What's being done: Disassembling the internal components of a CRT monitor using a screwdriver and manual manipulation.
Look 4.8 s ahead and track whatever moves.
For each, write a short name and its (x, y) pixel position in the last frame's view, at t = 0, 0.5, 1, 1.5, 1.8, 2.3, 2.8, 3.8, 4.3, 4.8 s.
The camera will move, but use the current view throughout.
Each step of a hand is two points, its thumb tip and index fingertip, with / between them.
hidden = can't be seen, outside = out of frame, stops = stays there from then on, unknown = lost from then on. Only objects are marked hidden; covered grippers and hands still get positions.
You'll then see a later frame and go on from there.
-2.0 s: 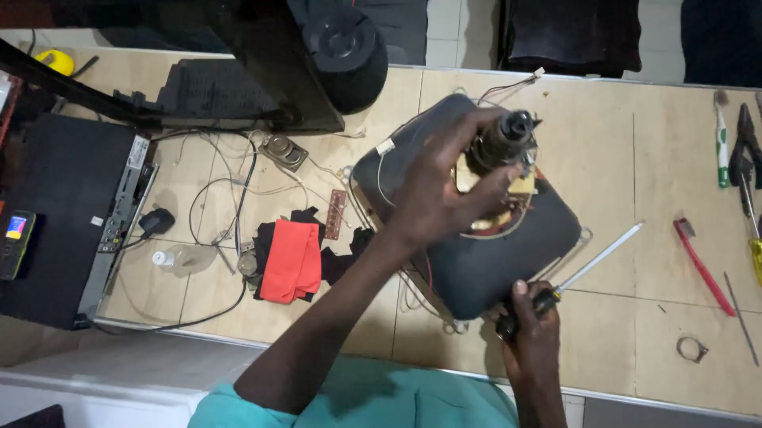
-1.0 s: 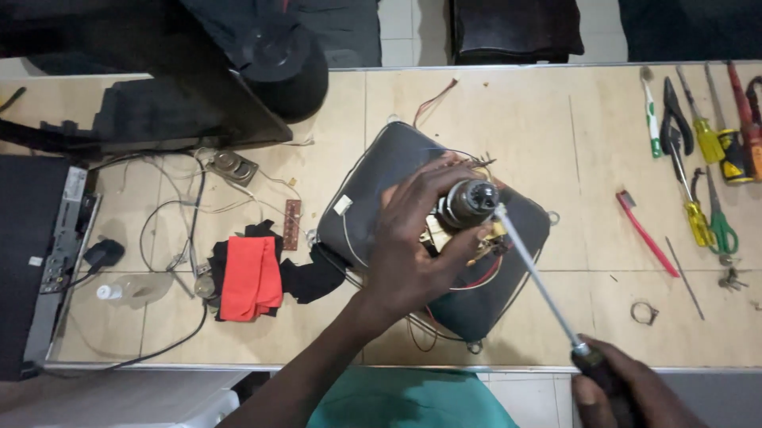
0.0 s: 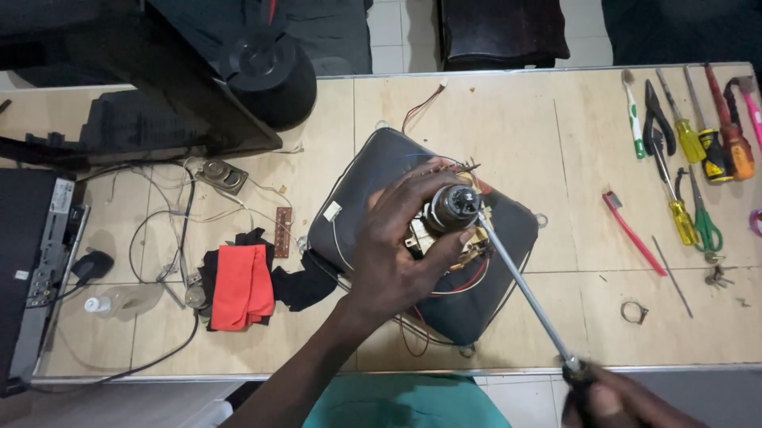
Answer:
long screwdriver with black handle: (549, 328) (550, 329) (536, 329) (519, 329) (520, 332) (516, 334) (508, 328) (504, 324) (507, 330) (483, 320)
CRT picture tube: (423, 238) (422, 239) (426, 237) (439, 237) (446, 239) (441, 241) (442, 236) (461, 234) stops
left hand: (467, 234)/(459, 181) (470, 236)/(462, 186) (466, 236)/(465, 184) (469, 234)/(468, 184) (471, 235)/(471, 187) (471, 238)/(471, 190) (465, 234)/(470, 188) stops
right hand: (579, 365)/(583, 351) (600, 397)/(598, 413) (576, 421)/(559, 379) (554, 406)/(537, 381) (551, 408)/(560, 400) (553, 423)/(557, 398) (534, 412)/(554, 388) (552, 366)/(537, 403) (528, 412)/(534, 380) (524, 386)/(486, 369)

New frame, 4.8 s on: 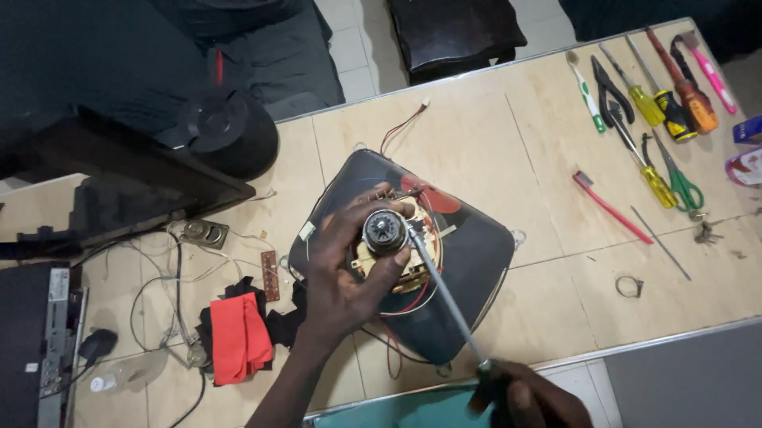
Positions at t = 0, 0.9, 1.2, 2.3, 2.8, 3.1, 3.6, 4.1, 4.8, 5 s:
long screwdriver with black handle: (464, 327) (487, 321) (480, 327) (496, 329) (478, 334) (480, 332) (501, 316) (507, 316) (496, 324) (485, 326)
CRT picture tube: (401, 254) (400, 253) (402, 253) (410, 250) (424, 249) (414, 244) (385, 248) (383, 246) (393, 245) (396, 244)
left hand: (406, 251)/(398, 206) (410, 254)/(406, 208) (407, 257)/(401, 202) (404, 253)/(393, 210) (408, 255)/(392, 215) (405, 256)/(391, 210) (397, 258)/(392, 210) (397, 255)/(387, 210) stops
right hand: (512, 387)/(477, 375) (540, 381)/(527, 361) (532, 373)/(504, 377) (533, 396)/(545, 360) (520, 396)/(534, 391) (542, 374)/(517, 394) (546, 363)/(539, 378) (571, 346)/(560, 337) (551, 386)/(543, 359) (551, 366)/(527, 370)

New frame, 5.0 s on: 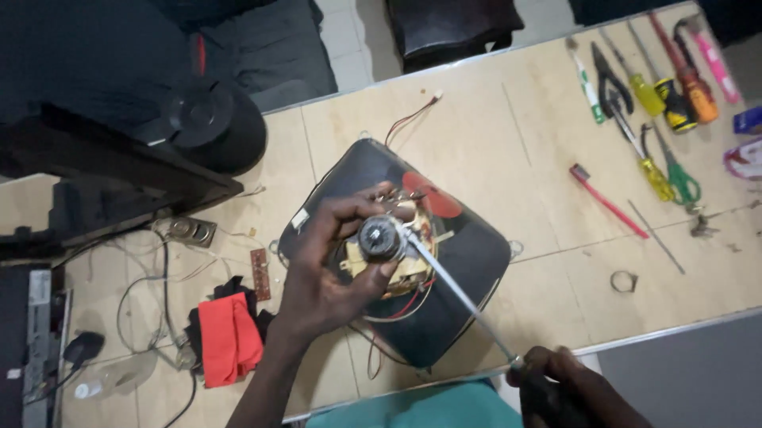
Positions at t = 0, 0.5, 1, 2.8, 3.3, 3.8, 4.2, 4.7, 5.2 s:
long screwdriver with black handle: (486, 326) (479, 323) (484, 317) (538, 318) (528, 267) (527, 262) (516, 279) (498, 310) (498, 310)
CRT picture tube: (394, 251) (399, 252) (401, 255) (416, 241) (413, 250) (400, 253) (387, 271) (364, 268) (350, 266)
left hand: (394, 264)/(380, 218) (396, 260)/(377, 218) (395, 260)/(378, 218) (407, 257)/(389, 200) (400, 268)/(371, 207) (400, 262)/(386, 209) (388, 281)/(374, 203) (388, 277)/(372, 212) (375, 281)/(362, 215)
right hand: (553, 367)/(528, 369) (542, 384)/(541, 367) (556, 404)/(558, 390) (569, 342)/(566, 330) (532, 308)/(547, 297) (526, 303)/(549, 279) (410, 288)/(417, 211) (386, 271)/(364, 214) (384, 261)/(396, 237)

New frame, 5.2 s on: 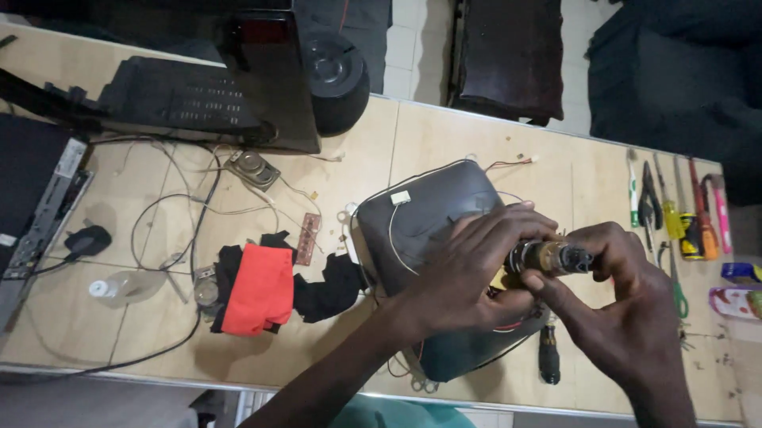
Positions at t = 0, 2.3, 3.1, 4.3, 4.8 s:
CRT picture tube: (452, 271) (461, 282) (456, 270) (498, 299) (484, 287)
black cloth scrap: (327, 290) (337, 302) (333, 272) stops
left hand: (531, 297)/(550, 237) (345, 324)/(344, 284) (388, 278)/(367, 251) (470, 292)/(465, 228) (542, 274)/(553, 218)
right hand: (530, 281)/(556, 266) (617, 329)/(616, 323) (544, 329)/(544, 304) (550, 286)/(568, 229) (532, 279)/(538, 232)

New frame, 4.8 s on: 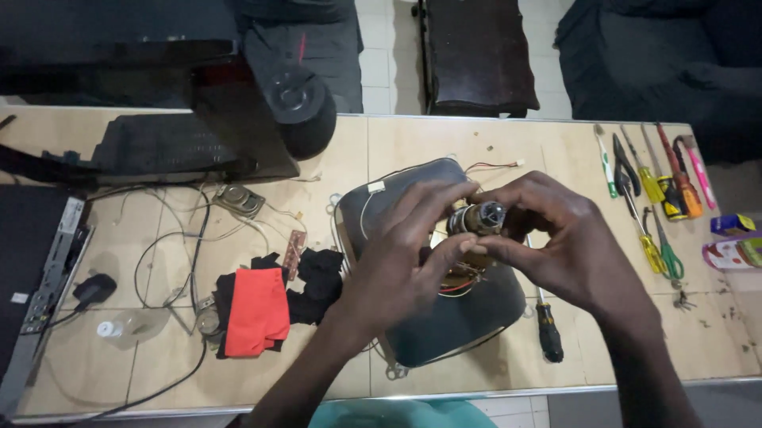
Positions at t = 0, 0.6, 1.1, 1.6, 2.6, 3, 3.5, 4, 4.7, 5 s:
CRT picture tube: (430, 262) (481, 254) (503, 248) (494, 244) (459, 243) (449, 243) (446, 245) (443, 246) (453, 240) (472, 237)
black plastic neck collar: (467, 221) (485, 225) (485, 225) (487, 229) (481, 228) (478, 230) (479, 229) (477, 234) (477, 238) (480, 223)
metal clamp ring: (479, 226) (499, 230) (498, 228) (503, 232) (493, 234) (488, 237) (489, 239) (488, 242) (494, 242) (492, 225)
left hand: (473, 240)/(478, 191) (493, 244)/(497, 204) (509, 242)/(498, 205) (519, 246)/(501, 201) (490, 257)/(488, 199) (483, 245)/(485, 195) (470, 239)/(483, 200) (469, 242)/(483, 206) (487, 249)/(484, 219) (493, 232)/(486, 194)
right hand: (479, 251)/(478, 207) (525, 229)/(507, 213) (516, 231)/(511, 216) (517, 237)/(520, 227) (511, 248)/(512, 242) (497, 255)/(506, 245) (506, 250)/(512, 246) (511, 254)/(509, 256) (509, 261)/(516, 250) (509, 251)/(511, 231)

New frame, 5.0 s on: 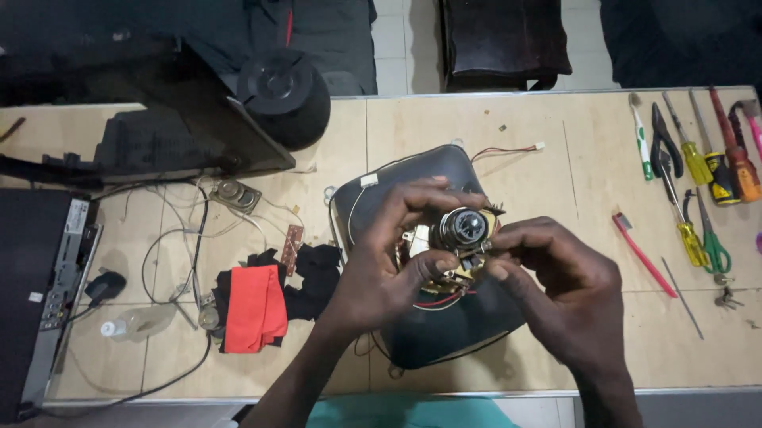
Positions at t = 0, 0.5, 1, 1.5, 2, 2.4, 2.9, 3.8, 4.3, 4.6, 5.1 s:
black plastic neck collar: (460, 232) (485, 235) (476, 247) (503, 310) (516, 346) (520, 351) (485, 357) (467, 369) (369, 352) (378, 267) (362, 264)
metal clamp ring: (469, 239) (496, 240) (488, 252) (512, 315) (528, 353) (533, 358) (491, 362) (479, 344) (507, 314) (526, 292) (564, 250)
left hand: (456, 258)/(457, 205) (497, 264)/(484, 206) (501, 283)/(490, 227) (542, 357)/(538, 292) (562, 388)/(560, 322) (543, 395)/(564, 339) (480, 389)/(475, 325) (454, 376)/(478, 324) (378, 296)/(402, 338) (413, 252)/(436, 222) (400, 259)/(419, 235)
right hand: (494, 263)/(498, 240) (525, 248)/(523, 233) (520, 267)/(523, 245) (532, 326)/(555, 299) (550, 363)/(569, 348) (568, 356)/(565, 331) (513, 381)/(522, 368) (512, 349)/(520, 350) (564, 300)/(573, 274) (443, 267)/(483, 221) (537, 271)/(598, 232)

